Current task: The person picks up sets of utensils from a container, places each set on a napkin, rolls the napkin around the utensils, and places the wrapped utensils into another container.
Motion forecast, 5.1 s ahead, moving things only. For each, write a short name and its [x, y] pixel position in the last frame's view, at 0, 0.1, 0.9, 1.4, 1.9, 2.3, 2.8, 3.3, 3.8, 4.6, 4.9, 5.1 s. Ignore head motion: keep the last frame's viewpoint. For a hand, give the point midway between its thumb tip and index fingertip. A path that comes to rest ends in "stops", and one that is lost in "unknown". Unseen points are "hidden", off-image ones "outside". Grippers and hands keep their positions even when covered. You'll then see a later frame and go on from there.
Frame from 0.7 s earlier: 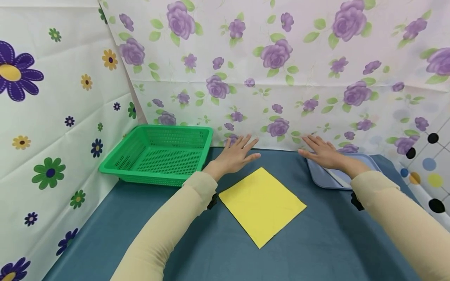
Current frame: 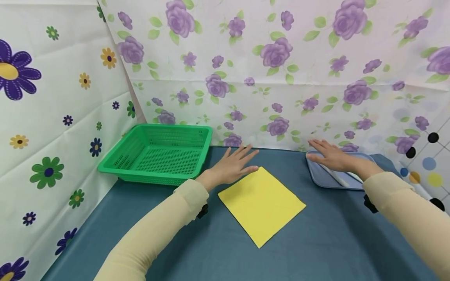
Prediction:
left hand: [254, 159] [254, 160] [249, 177] unknown
right hand: [302, 148] [303, 149] [310, 151] [312, 155] [318, 157] [321, 160] [321, 163] [321, 165] [322, 165] stops

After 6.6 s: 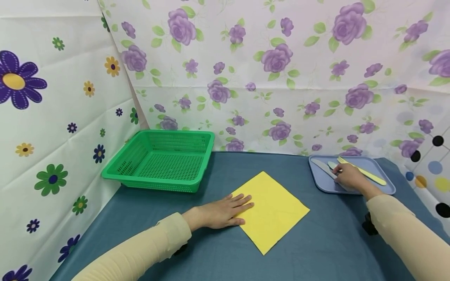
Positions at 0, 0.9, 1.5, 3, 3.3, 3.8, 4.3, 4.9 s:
light gray plastic knife: [332, 175] [333, 171] [333, 168] [325, 167] [321, 166] [314, 166] [308, 166] [300, 166]
right hand: [330, 176] [332, 173] [330, 169] [318, 166] [315, 166] [308, 166] [302, 167] [295, 166]

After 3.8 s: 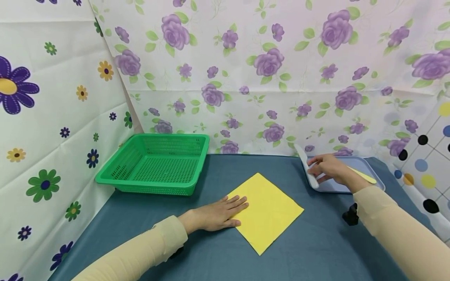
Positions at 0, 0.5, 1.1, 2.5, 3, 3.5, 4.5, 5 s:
light gray plastic knife: [307, 166] [301, 167] [293, 166] [277, 170] [271, 172] [266, 174] [262, 180] [257, 183]
right hand: [301, 167] [295, 167] [289, 166] [273, 170] [267, 173] [262, 175] [258, 180] [253, 183]

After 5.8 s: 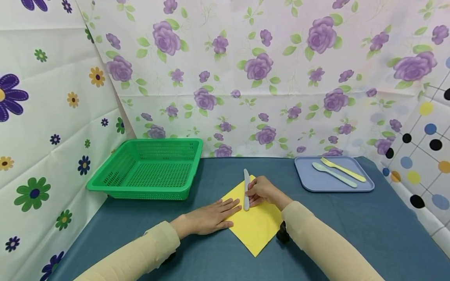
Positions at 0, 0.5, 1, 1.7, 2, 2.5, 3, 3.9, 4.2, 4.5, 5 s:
right hand: [243, 190] [242, 191] [243, 191] [252, 183] [257, 181] [265, 178] [274, 177] [284, 175] [288, 175] [294, 172] [304, 170]

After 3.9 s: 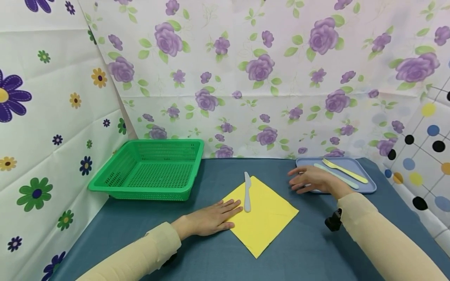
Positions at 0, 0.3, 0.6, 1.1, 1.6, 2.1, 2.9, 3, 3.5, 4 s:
right hand: [285, 176] [289, 176] [296, 173] [305, 171] [312, 170] [317, 168] [326, 164] [327, 164] [332, 162] [336, 162]

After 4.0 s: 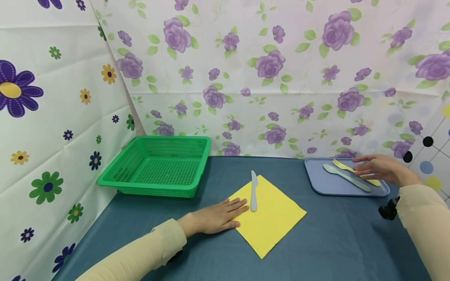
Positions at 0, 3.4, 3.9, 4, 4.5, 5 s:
yellow plastic fork: [356, 173] hidden hidden hidden [356, 165] [349, 165]

